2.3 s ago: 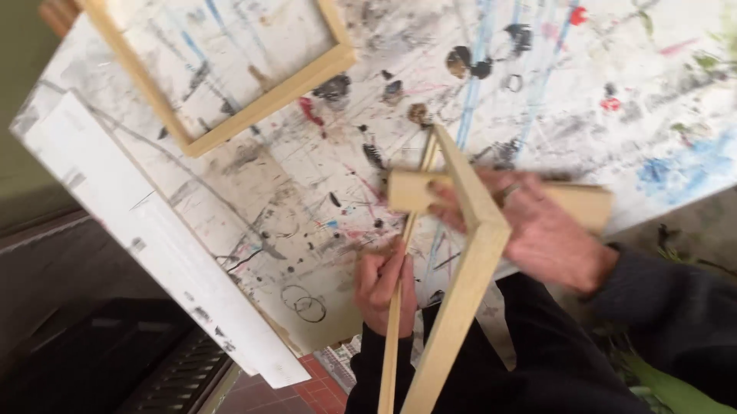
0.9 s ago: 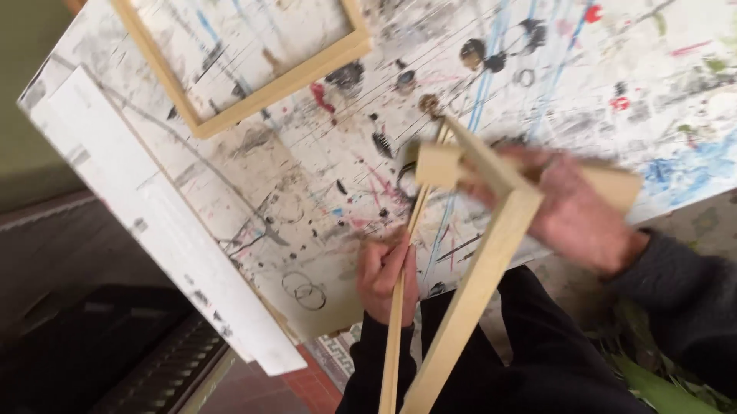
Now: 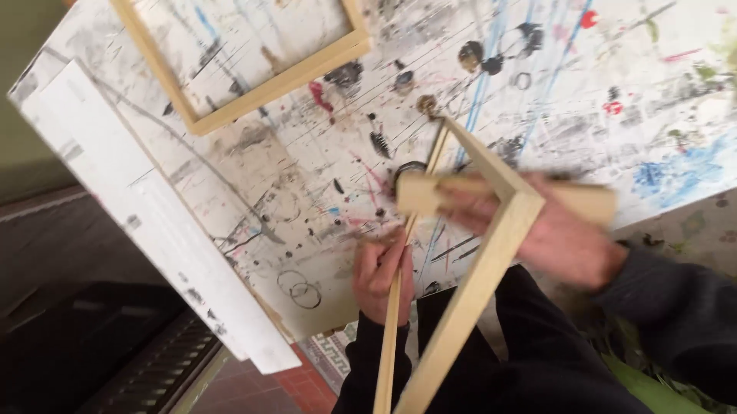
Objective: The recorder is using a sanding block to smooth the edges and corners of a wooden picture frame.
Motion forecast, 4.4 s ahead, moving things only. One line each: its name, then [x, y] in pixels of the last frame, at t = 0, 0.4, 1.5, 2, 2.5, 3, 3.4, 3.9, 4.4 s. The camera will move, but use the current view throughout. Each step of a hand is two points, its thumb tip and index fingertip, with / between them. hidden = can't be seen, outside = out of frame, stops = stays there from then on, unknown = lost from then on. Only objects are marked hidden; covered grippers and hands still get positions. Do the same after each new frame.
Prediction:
light wooden picture frame: [456, 274] [310, 208] [314, 180] [318, 173] [317, 180] [325, 186] [320, 186] [330, 185] [326, 192]
long tan sanding block: [507, 200] [498, 181] [483, 167] [498, 164] [456, 218] [436, 216] [432, 244] [432, 207] [426, 229]
left hand: [406, 249]/[401, 230] [383, 271]/[372, 257] [378, 262]/[371, 262] [373, 261]/[366, 261] [372, 255]/[365, 254] [374, 254]/[340, 230] [374, 252]/[325, 227] [377, 252]/[331, 224] [377, 250]/[325, 224]
right hand: [480, 203]/[454, 172] [479, 211]/[438, 182] [478, 190]/[438, 169] [461, 196]/[428, 172] [450, 220]/[417, 211] [448, 214]/[419, 201] [444, 242]/[404, 235] [438, 229]/[421, 214] [417, 259]/[400, 246]

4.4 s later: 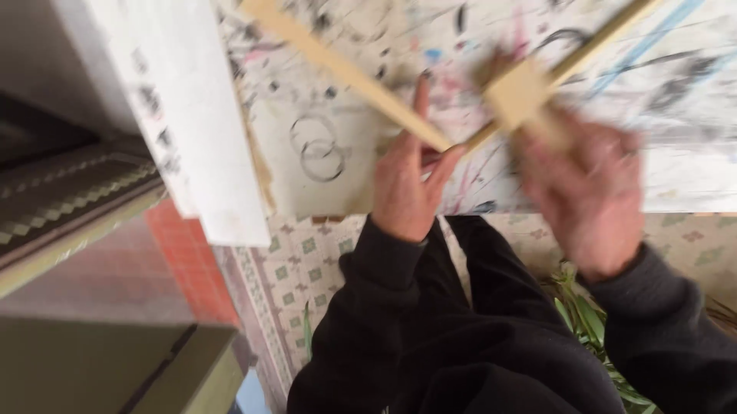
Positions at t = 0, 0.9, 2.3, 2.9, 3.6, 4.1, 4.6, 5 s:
light wooden picture frame: [443, 32] [430, 37] [436, 24] [429, 37] [430, 20] [443, 3] [399, 60] [373, 60]
long tan sanding block: [553, 138] [509, 152] [533, 147] [522, 151] [673, 100] outside outside outside
left hand: [463, 148]/[414, 82] [461, 152]/[416, 86] [462, 152]/[420, 83] [457, 154]/[416, 87] [454, 158]/[424, 93] [550, 272]/[476, 174] [513, 295]/[440, 202] [475, 242]/[429, 170]
right hand: [508, 178]/[502, 151] [493, 181]/[496, 145] [492, 190]/[487, 151] [490, 194]/[487, 150] [623, 147]/[640, 111] outside outside [735, 234]/outside

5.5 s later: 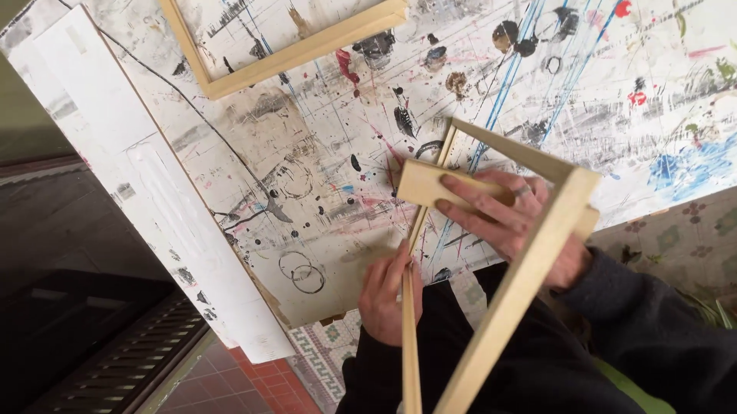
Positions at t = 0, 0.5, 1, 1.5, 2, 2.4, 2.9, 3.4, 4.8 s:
light wooden picture frame: [484, 276] [523, 238] [516, 227] [517, 233] [524, 236] [526, 231] [533, 230] stops
long tan sanding block: [497, 201] [477, 209] [464, 215] [463, 166] [480, 168] [477, 178] [494, 141] [505, 145] [514, 130]
left hand: [416, 266]/[404, 241] [442, 245]/[434, 216] [431, 238]/[421, 207] [424, 241]/[417, 212] [424, 238]/[419, 214] stops
right hand: [498, 213]/[459, 181] [456, 230]/[433, 197] [447, 216]/[427, 185] [450, 190]/[421, 164] [468, 199]/[431, 173] [473, 201]/[435, 177] [481, 176]/[441, 161] [496, 160]/[457, 159] [496, 150]/[454, 154]

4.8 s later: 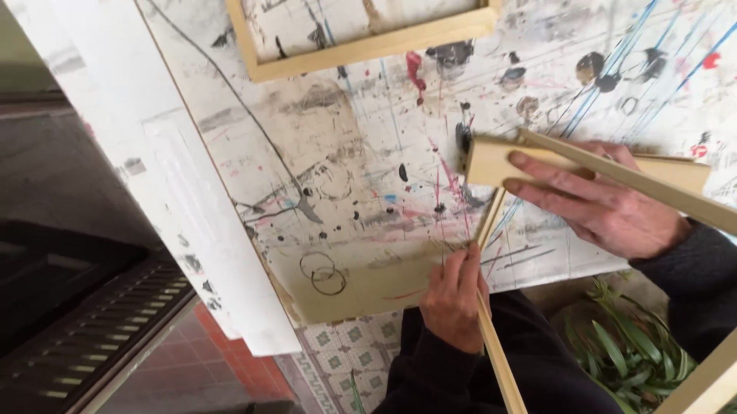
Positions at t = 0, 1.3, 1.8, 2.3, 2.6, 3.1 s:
light wooden picture frame: [605, 282] [602, 283] [605, 276] [608, 284] [600, 289] [545, 288]
long tan sanding block: [587, 169] [567, 179] [568, 169] [569, 178] [570, 192] [612, 186]
left hand: [471, 265]/[470, 242] [474, 269]/[472, 242] [474, 265]/[471, 239] [474, 269]/[472, 244] [481, 272]/[480, 246] [505, 271]/[505, 245]
right hand: [558, 184]/[515, 184] [552, 189]/[512, 186] [618, 157]/[577, 142] [545, 185]/[513, 180] [561, 186]/[523, 180] [583, 242]/[556, 201]

